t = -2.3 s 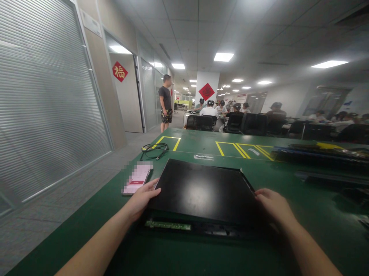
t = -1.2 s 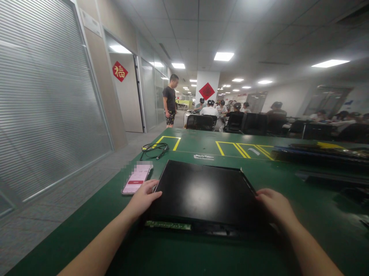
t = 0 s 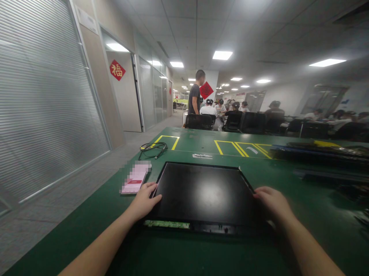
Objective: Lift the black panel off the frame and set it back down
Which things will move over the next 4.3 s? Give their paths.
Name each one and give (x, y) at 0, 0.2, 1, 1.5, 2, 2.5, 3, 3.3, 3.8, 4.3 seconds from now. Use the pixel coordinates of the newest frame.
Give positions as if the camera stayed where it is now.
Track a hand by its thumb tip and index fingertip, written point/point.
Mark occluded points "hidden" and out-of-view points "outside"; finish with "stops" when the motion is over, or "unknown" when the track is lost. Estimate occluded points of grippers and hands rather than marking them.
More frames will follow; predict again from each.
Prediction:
left hand: (161, 195)/(159, 187) (161, 195)/(160, 187) (157, 218)/(167, 192) (157, 218)/(170, 196) (157, 217)/(169, 198) (154, 192)/(158, 187) (152, 192)/(159, 187) (150, 192)/(160, 187) (150, 193)/(160, 186) (151, 193)/(161, 183)

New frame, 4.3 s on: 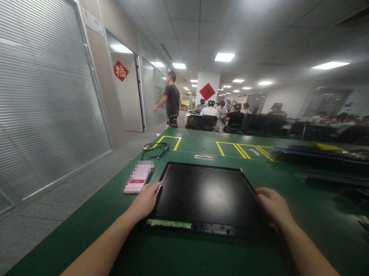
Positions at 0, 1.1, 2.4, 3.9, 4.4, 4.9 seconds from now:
black flat panel: (204, 192) (203, 189) (204, 189) (204, 182) (205, 180) (207, 177)
left hand: (154, 192)/(163, 183) (158, 188)/(161, 178) (161, 188)/(164, 180) (164, 187)/(166, 168) (163, 187)/(165, 168) (157, 181)/(161, 168)
right hand: (260, 195)/(254, 193) (257, 198)/(251, 194) (256, 198)/(251, 195) (256, 192)/(255, 187) (255, 191)/(252, 192) (259, 183)/(254, 178)

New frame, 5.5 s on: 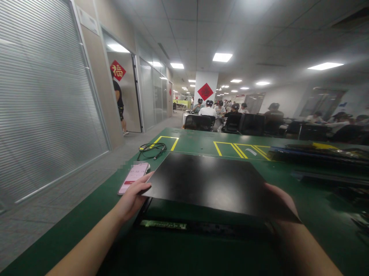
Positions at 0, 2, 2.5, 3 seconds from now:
black flat panel: (209, 182) (274, 184) stops
left hand: (154, 184)/(160, 171) (164, 205)/(169, 195) stops
right hand: (263, 185)/(261, 188) (284, 195)/(292, 194) (281, 199)/(289, 198) (281, 198)/(289, 197)

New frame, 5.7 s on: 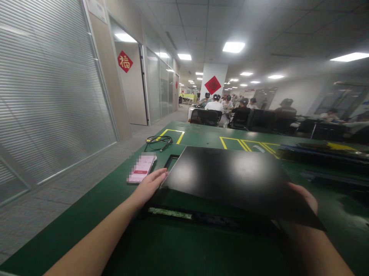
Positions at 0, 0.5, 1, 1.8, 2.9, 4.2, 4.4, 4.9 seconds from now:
black flat panel: (229, 178) (218, 177) (197, 176) (201, 177) (207, 179) stops
left hand: (167, 174)/(169, 170) (161, 173)/(165, 165) (150, 165)/(155, 156) (158, 169)/(161, 159) (165, 175)/(168, 165) (167, 178)/(169, 167) stops
right hand: (285, 186)/(289, 185) (274, 186)/(276, 183) (254, 189)/(250, 186) (262, 186)/(260, 182) unknown

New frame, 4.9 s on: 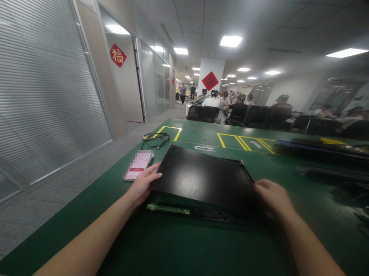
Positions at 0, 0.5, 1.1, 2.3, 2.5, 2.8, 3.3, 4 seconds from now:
left hand: (164, 174)/(165, 162) (164, 175)/(165, 164) (166, 182)/(162, 175) (162, 197)/(166, 181) (160, 203)/(169, 185) (162, 202)/(172, 187) (165, 192)/(167, 177) (157, 182)/(163, 176)

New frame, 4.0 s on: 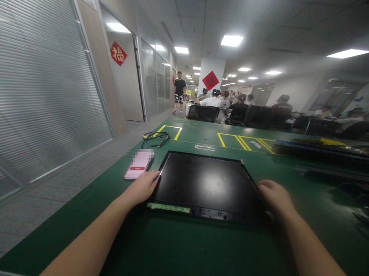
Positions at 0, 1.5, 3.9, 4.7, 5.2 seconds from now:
black flat panel: (205, 181) (204, 178) (206, 176) (207, 167) (212, 165)
left hand: (157, 181)/(163, 175) (156, 175)/(160, 164) (164, 173)/(166, 158) (162, 174)/(164, 155) (151, 166)/(156, 154)

